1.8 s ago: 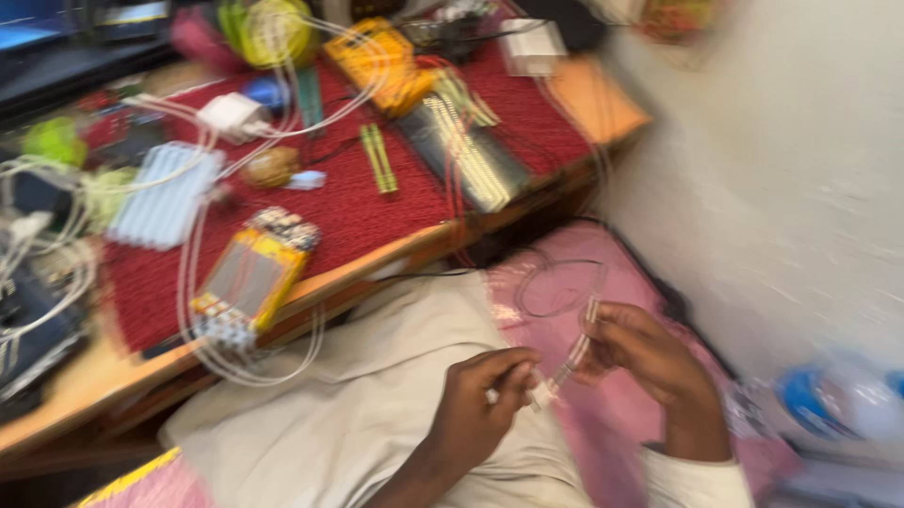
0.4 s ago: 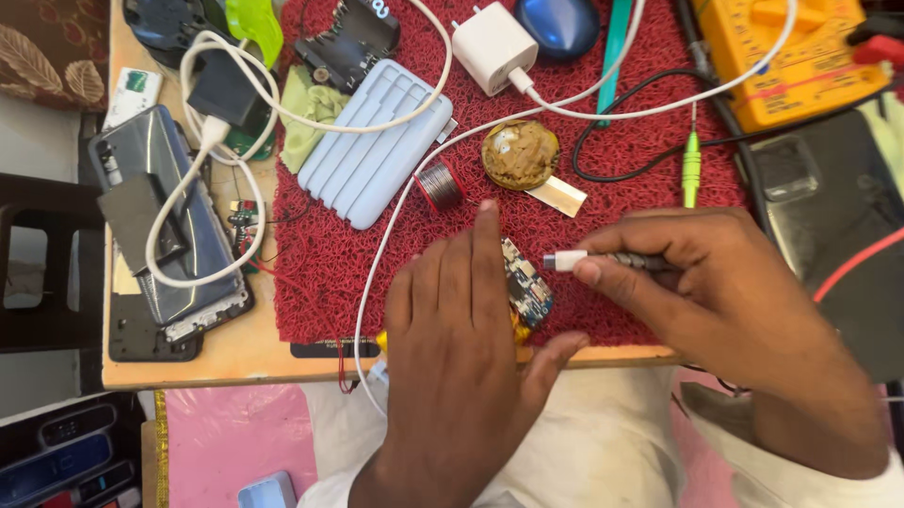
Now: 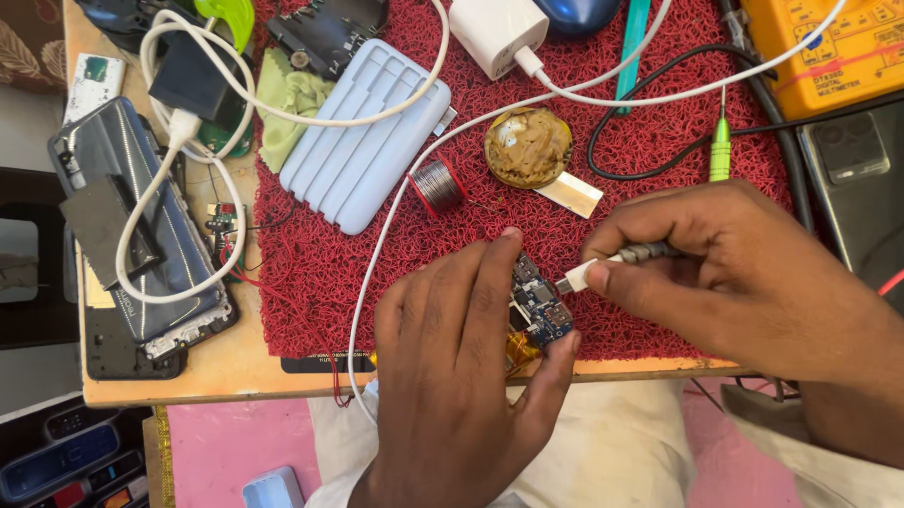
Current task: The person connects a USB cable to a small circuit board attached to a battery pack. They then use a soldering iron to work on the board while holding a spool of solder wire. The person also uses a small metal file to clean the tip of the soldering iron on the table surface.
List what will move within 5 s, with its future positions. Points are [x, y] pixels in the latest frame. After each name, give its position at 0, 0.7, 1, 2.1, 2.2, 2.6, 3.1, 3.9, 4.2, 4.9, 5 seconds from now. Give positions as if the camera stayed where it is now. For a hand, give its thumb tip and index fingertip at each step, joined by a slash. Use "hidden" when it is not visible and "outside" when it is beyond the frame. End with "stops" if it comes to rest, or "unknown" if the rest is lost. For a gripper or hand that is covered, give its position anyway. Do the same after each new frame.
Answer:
battery pack with circuit board: [528, 322] [533, 319] [532, 319] [528, 327] [526, 328] [528, 328] [530, 326] [531, 327] [533, 327] [510, 333] [509, 339]
grey cable with white plug: [624, 258] [621, 258] [620, 258] [618, 286] [618, 286] [619, 286] [612, 284] [621, 285] [615, 278] [683, 506] outside
left hand: [568, 341]/[506, 233] [560, 336]/[496, 235] [556, 337]/[492, 236] [557, 335]/[493, 242] [557, 335]/[493, 242] [555, 336]/[492, 245] [555, 331]/[493, 243] [550, 326]/[494, 240] [552, 326]/[492, 241] [550, 357]/[475, 258] [551, 375]/[472, 273]
right hand: [600, 287]/[598, 289] [597, 288]/[593, 288] [605, 290]/[593, 286] [594, 313]/[589, 298] [593, 311]/[593, 301] [594, 310]/[588, 302] [582, 307]/[595, 299] [597, 311]/[591, 296] [595, 294]/[577, 285] outside/[661, 490] outside/[661, 490]

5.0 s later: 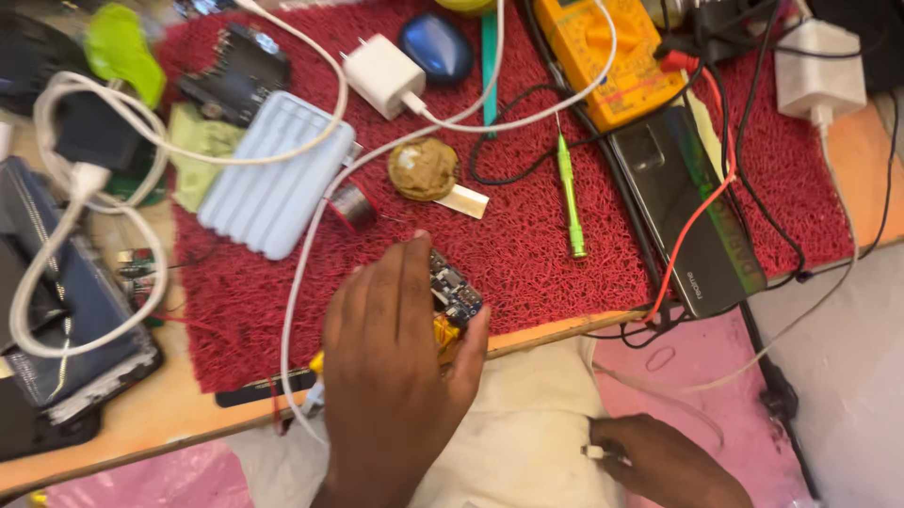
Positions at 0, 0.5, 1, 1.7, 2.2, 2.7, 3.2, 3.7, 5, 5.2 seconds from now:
battery pack with circuit board: [448, 308] [450, 315] [408, 365] [408, 365] [408, 365] [408, 365] [408, 365] [443, 320] [449, 316] [447, 308]
grey cable with white plug: [607, 453] [672, 415] hidden hidden [572, 388] stops
white USB cable: [302, 261] [302, 261] [302, 261] [302, 261] [343, 358] [325, 392] [323, 368] [310, 302] [309, 304] [310, 314]
left hand: [484, 313]/[417, 235] [499, 357]/[428, 261] outside outside/[298, 473] outside/[423, 504] outside outside [473, 335]/[417, 234] [459, 321]/[412, 239] [467, 327]/[410, 241]
right hand: [604, 467]/[587, 442] [657, 435]/[642, 383] [613, 407]/[612, 367] [467, 495]/[452, 441] [471, 419]/[445, 399] [501, 450]/[479, 451] [586, 426]/[551, 360] [503, 279]/[498, 282] [479, 293]/[494, 295] [480, 267]/[470, 272]

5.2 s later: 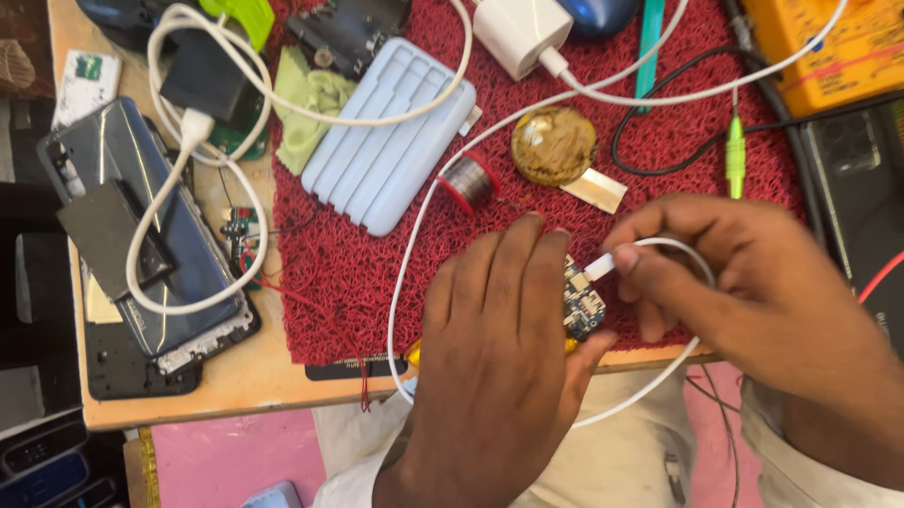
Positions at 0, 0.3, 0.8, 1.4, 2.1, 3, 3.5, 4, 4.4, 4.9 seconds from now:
white USB cable: [400, 282] [407, 272] [420, 240] [414, 238] [411, 240] [424, 231] [422, 234] [418, 237] stops
left hand: [609, 345]/[554, 228] [608, 323]/[555, 223] [600, 295]/[550, 219] stops
right hand: [626, 263]/[608, 265] [626, 267]/[609, 240] [604, 272]/[591, 247] [602, 268]/[594, 244] [596, 259]/[593, 237] [599, 276]/[582, 249] [604, 285]/[584, 251] [617, 284]/[582, 255] stops

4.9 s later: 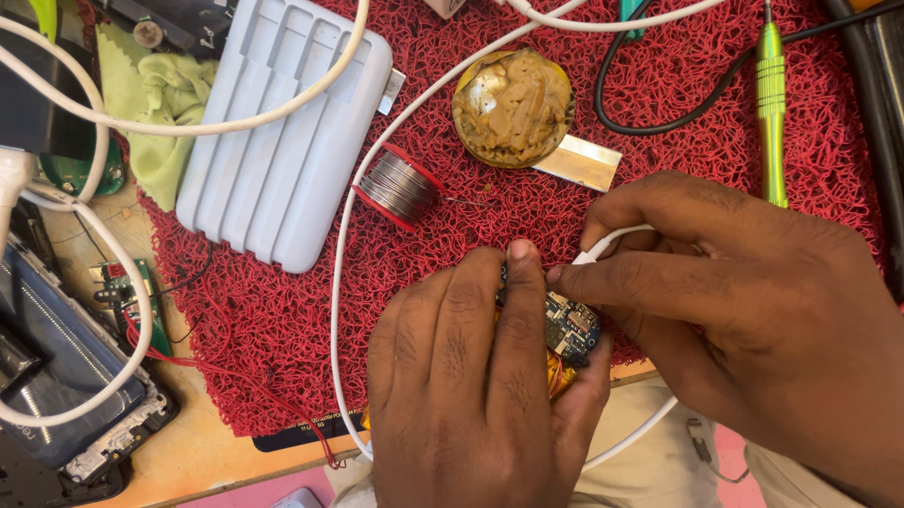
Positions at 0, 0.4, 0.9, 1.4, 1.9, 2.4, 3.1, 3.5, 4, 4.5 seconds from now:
battery pack with circuit board: [565, 336] [561, 328] [550, 329] [462, 363] stops
white USB cable: [336, 289] [324, 362] stops
green screwdriver: [771, 113] [771, 113] [771, 113] [771, 113] [771, 113] [771, 113] outside [768, 127] [825, 116] [825, 116]
red spool of solder wire: [397, 186] [397, 186] [397, 186] [397, 186] [397, 186] [397, 186] [397, 186] [379, 215] [357, 250] [323, 213]
left hand: [595, 330]/[519, 243] [607, 334]/[519, 239] [627, 378]/[520, 241] [554, 375]/[418, 252] [278, 492]/[176, 442] outside [266, 428]/[213, 369] [322, 327]/[353, 224] [319, 409]/[290, 299] [293, 393]/[247, 254]
right hand: [618, 298]/[567, 270] [620, 283]/[605, 223] [624, 345]/[590, 271] [626, 332]/[603, 270] [832, 303]/[883, 230] [823, 221]/[755, 177] outside [790, 219]/outside [786, 347]/[840, 284] outside

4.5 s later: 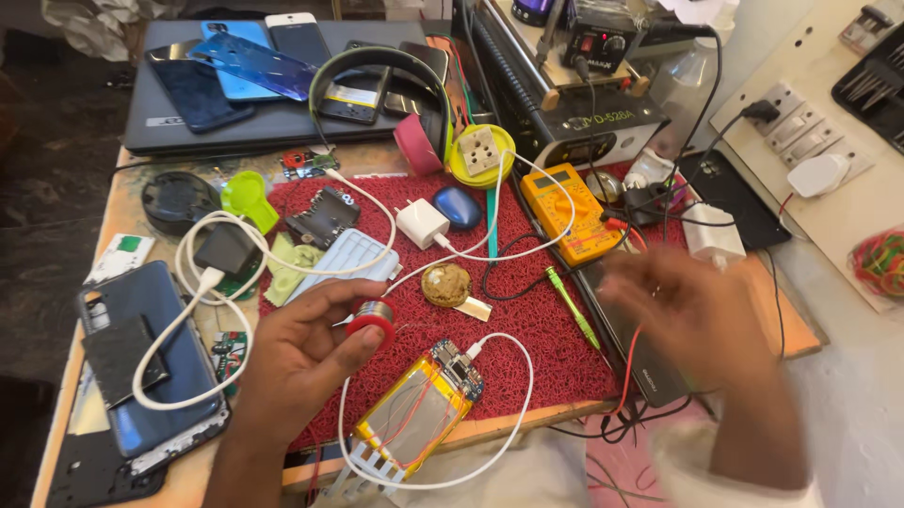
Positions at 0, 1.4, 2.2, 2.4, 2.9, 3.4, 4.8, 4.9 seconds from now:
red spool of solder wire: [371, 322] [391, 331] [399, 388] [404, 383] [415, 384] [415, 387] [432, 383] [435, 383]
black-handled soldering iron: hidden [638, 284] [590, 428] [589, 438] [584, 436] [585, 444] [579, 463] [581, 458]
left hand: [377, 339]/[379, 293] [396, 350]/[401, 301] [418, 342]/[427, 313] [420, 340]/[430, 313] [418, 347]/[432, 309] [422, 340]/[435, 307] [431, 339]/[448, 307] [428, 343]/[450, 308]
right hand: [616, 289]/[620, 262] [674, 245]/[676, 239] [604, 411]/[602, 408] [606, 420]/[603, 416] [609, 423]/[605, 421] [615, 430]/[609, 429] [627, 452]/[614, 451] [625, 453]/[612, 453]

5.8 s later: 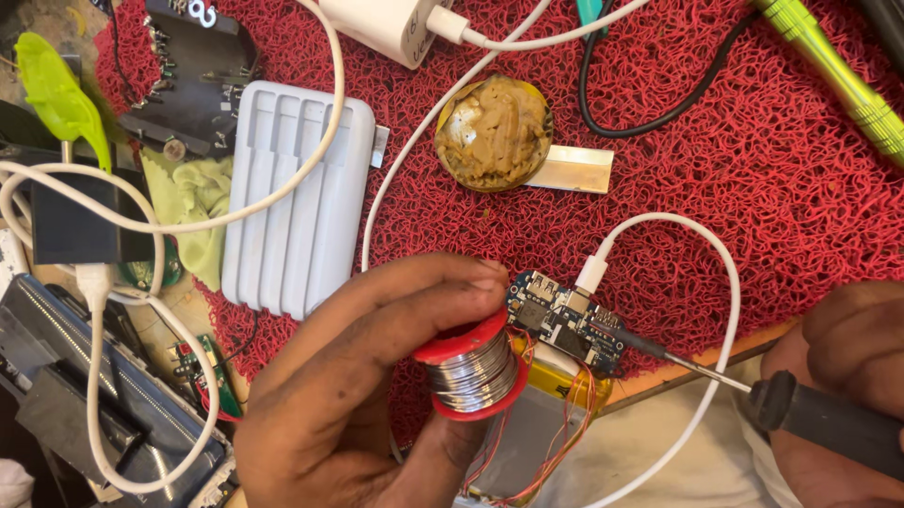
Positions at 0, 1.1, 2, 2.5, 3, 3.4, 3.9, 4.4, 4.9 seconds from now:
red spool of solder wire: [472, 367] [481, 388] [481, 391] [481, 393] [480, 391] [480, 392] [473, 399] [355, 360] outside
black-handled soldering iron: [770, 399] [770, 403] [757, 398] [762, 401] [770, 399] [764, 397] [766, 390] [899, 300] outside
left hand: [503, 388]/[476, 289] [515, 387]/[504, 298] [492, 400]/[493, 303] [502, 398]/[499, 304] [503, 377]/[491, 305] [501, 390]/[497, 312] [498, 399]/[490, 314] [391, 362]/[315, 286] outside
right hand: [805, 428]/[854, 412] [767, 417]/[836, 418] outside/[870, 424] [880, 458]/[859, 426] [747, 402]/[822, 410] [782, 417]/[838, 424] [792, 390]/[837, 404] outside outside

